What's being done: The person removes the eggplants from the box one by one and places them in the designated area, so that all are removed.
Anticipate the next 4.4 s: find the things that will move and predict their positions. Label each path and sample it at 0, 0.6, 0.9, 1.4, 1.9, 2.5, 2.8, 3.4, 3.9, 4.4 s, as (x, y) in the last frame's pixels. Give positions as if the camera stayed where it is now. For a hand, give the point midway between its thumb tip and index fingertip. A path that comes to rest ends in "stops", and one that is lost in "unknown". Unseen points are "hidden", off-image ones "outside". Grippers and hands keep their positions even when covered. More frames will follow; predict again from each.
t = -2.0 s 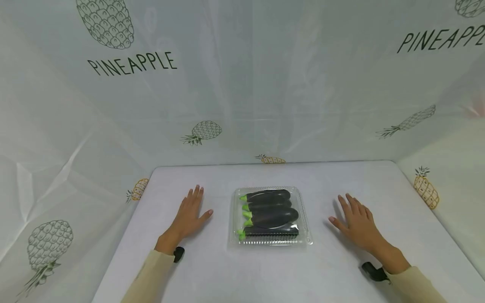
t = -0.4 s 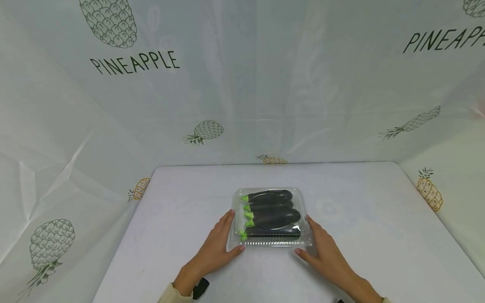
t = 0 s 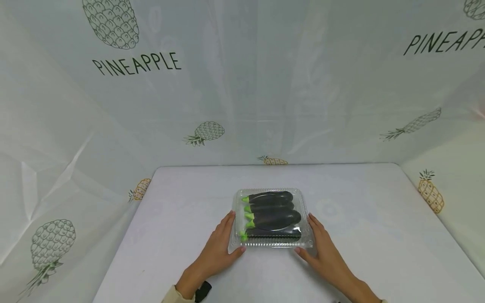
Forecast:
clear plastic clamshell box: (271, 219) (272, 217) (272, 217) (272, 216) (272, 217) (272, 216) (272, 216) (272, 214) (271, 213) (272, 208)
left hand: (240, 232) (241, 230) (240, 229) (239, 229) (238, 230) (236, 228) (236, 228) (238, 225) (234, 216) (236, 220)
right hand: (304, 236) (304, 236) (305, 235) (304, 235) (305, 235) (306, 235) (308, 235) (313, 227) (314, 200) (312, 182)

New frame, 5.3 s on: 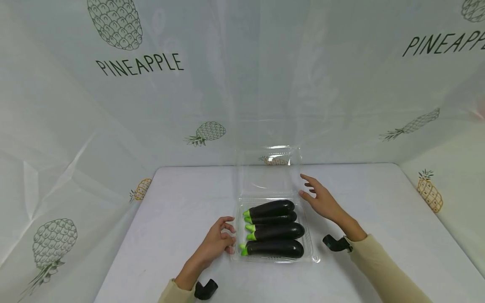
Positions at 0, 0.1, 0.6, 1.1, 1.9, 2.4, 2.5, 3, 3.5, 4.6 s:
clear plastic clamshell box: (272, 212) (272, 213) (271, 220) (272, 222) (274, 216) stops
dark purple eggplant: (271, 209) (271, 209) (271, 209) (271, 209) (273, 211) (274, 210) (276, 209) (294, 195) (318, 187) (332, 189)
right hand: (303, 185) (303, 186) (302, 193) (300, 197) (285, 212) (287, 210) (289, 209) (311, 197) (336, 191) (349, 191)

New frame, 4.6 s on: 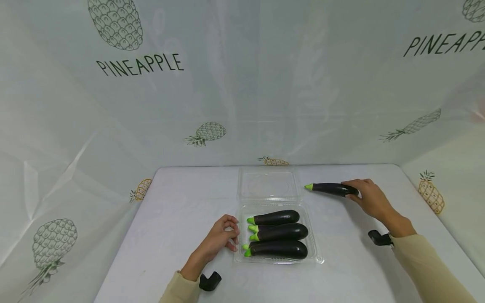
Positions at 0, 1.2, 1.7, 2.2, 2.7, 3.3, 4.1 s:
dark purple eggplant: (280, 231) (280, 231) (280, 231) (280, 231) (280, 231) (279, 231) (290, 219)
right hand: (350, 192) (342, 188) (325, 200) (304, 218) (293, 230) (292, 234) (304, 219)

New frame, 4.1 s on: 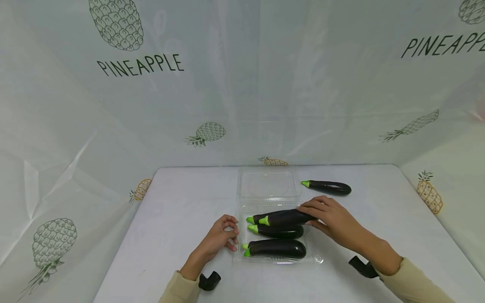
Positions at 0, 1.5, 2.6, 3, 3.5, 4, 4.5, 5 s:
dark purple eggplant: (289, 218) (339, 198) (332, 202) stops
right hand: (303, 219) (360, 204) (348, 206) (346, 202) (335, 207) (303, 230) (289, 247) (286, 254)

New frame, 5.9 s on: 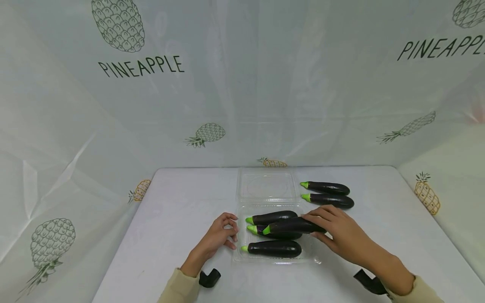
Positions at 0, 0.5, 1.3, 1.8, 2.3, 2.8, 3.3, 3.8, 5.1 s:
dark purple eggplant: (296, 226) (322, 213) (340, 208) (338, 213) (333, 215) stops
right hand: (307, 229) (335, 216) (358, 214) (354, 218) (349, 219) (330, 222) (294, 247) (288, 255) (291, 252)

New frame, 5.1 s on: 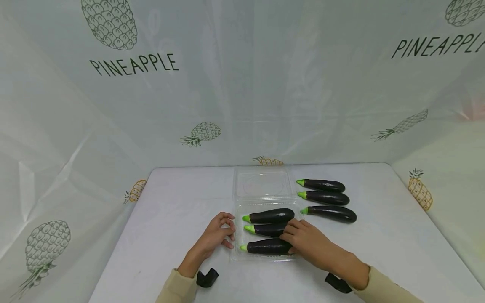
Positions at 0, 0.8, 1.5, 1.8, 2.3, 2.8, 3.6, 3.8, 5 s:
dark purple eggplant: (271, 247) (293, 226) (329, 216) (336, 218) (339, 222) (338, 223) (334, 225) (333, 225) (329, 226)
right hand: (288, 249) (314, 230) (349, 223) (359, 225) (356, 229) (358, 232) (354, 230) (354, 229) (314, 228)

